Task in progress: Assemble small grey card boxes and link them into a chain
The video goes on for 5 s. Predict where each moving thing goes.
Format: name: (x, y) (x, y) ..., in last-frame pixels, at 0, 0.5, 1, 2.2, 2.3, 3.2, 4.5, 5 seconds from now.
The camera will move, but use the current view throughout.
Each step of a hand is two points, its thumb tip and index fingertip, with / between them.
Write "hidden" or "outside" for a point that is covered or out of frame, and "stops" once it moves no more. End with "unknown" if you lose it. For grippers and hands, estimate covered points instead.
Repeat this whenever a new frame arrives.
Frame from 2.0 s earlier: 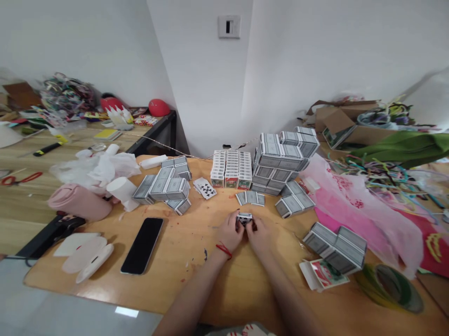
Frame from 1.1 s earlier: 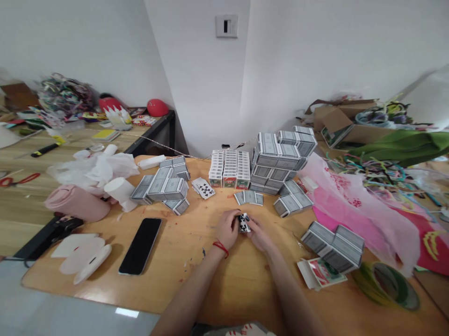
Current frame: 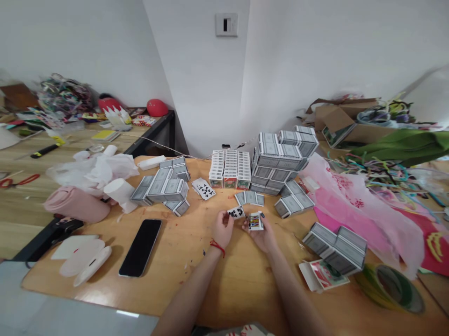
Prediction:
folded grey playing cards: (255, 221) (247, 220) (244, 223) (242, 222) (242, 222) (241, 224) (240, 220) (244, 223)
left hand: (232, 217)/(231, 215) (244, 230)/(240, 229) (246, 234)/(244, 233) (242, 235)/(242, 235) (242, 235)/(242, 234) (242, 234)/(241, 235) (240, 226)/(238, 217) (243, 234)/(243, 217)
right hand: (261, 216)/(250, 217) (254, 217)/(249, 213) (247, 221)/(247, 214) (244, 222)/(245, 214) (244, 223)/(245, 214) (242, 223)/(241, 217) (243, 228)/(250, 213) (249, 227)/(253, 212)

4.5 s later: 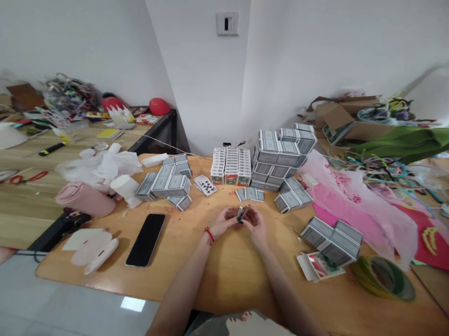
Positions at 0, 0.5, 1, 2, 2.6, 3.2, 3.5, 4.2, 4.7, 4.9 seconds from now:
left hand: (240, 220)/(239, 211) (243, 228)/(243, 212) (244, 229)/(241, 211) (236, 226)/(237, 210) (235, 227)/(238, 211) (233, 229)/(239, 212) (232, 229)/(239, 213) (232, 229)/(240, 214) (235, 226)/(237, 211) (236, 226)/(237, 211)
right hand: (243, 221)/(250, 207) (249, 221)/(253, 207) (249, 222)/(252, 206) (245, 218)/(241, 216) stops

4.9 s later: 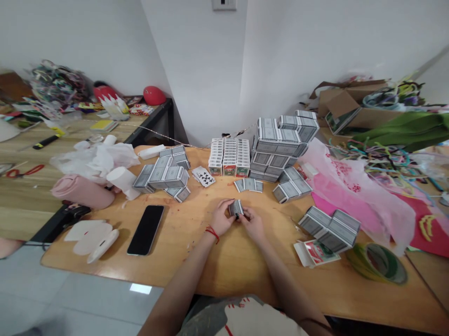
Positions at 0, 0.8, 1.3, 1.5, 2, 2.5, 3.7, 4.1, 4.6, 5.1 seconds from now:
folded grey playing cards: (236, 208) (234, 207) (237, 206) (237, 205) (241, 203) (240, 203) (250, 190) (250, 186) stops
flat grey-backed playing card: (204, 176) (204, 176) (204, 176) (204, 176) (204, 176) (205, 176) (229, 187) stops
left hand: (234, 216)/(235, 202) (236, 208)/(231, 203) (231, 202)/(231, 203) (233, 202)/(233, 203) (225, 197)/(223, 190) (212, 185)/(208, 177) (225, 185)/(224, 188) stops
right hand: (239, 215)/(239, 208) (239, 213)/(238, 215) (239, 206)/(238, 212) (239, 205)/(237, 210) (247, 202)/(243, 204) (245, 203)/(243, 204) (256, 193)/(254, 196) (254, 188)/(252, 189) stops

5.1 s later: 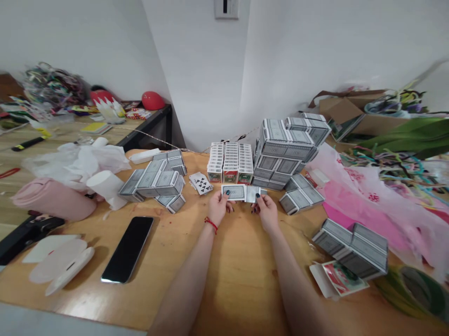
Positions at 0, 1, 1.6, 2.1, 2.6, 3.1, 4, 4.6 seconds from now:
folded grey playing cards: (253, 194) (256, 202) (254, 206) (252, 208) stops
flat grey-backed playing card: (234, 192) (238, 200) (235, 201) (235, 203) (235, 205) (236, 204) (241, 204) (242, 205)
left hand: (229, 193)/(228, 196) (234, 201)/(234, 204) (233, 199)/(233, 200) (234, 200)/(232, 196) (234, 201)/(233, 197) (235, 199)/(233, 196) (239, 199)/(239, 197) (241, 200)/(241, 198)
right hand: (258, 196)/(256, 200) (254, 203)/(256, 195) (251, 206)/(250, 196) (249, 206)/(248, 198) (248, 207)/(247, 199) (249, 205)/(248, 198) (253, 200)/(251, 198) (252, 200)/(252, 200)

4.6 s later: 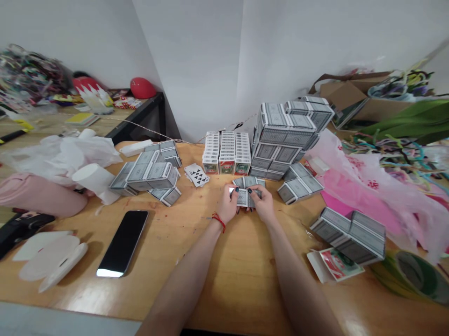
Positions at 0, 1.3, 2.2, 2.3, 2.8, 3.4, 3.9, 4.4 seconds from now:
folded grey playing cards: (246, 198) (246, 198) (244, 198) (244, 199) (249, 195) (232, 194) stops
flat grey-backed playing card: (239, 196) (240, 197) (240, 196) (239, 195) (240, 185) (236, 182) (237, 183) (239, 182)
left hand: (237, 191)/(237, 189) (241, 192)/(240, 191) (241, 192)/(240, 191) (241, 192)/(239, 190) (239, 189)/(239, 187) (229, 184)/(230, 184) stops
right hand: (249, 191)/(249, 190) (247, 192)/(247, 192) (246, 193)/(247, 190) (246, 194)/(246, 189) (251, 189)/(249, 183) (250, 194)/(250, 183) (251, 193)/(248, 190) (255, 189)/(262, 180)

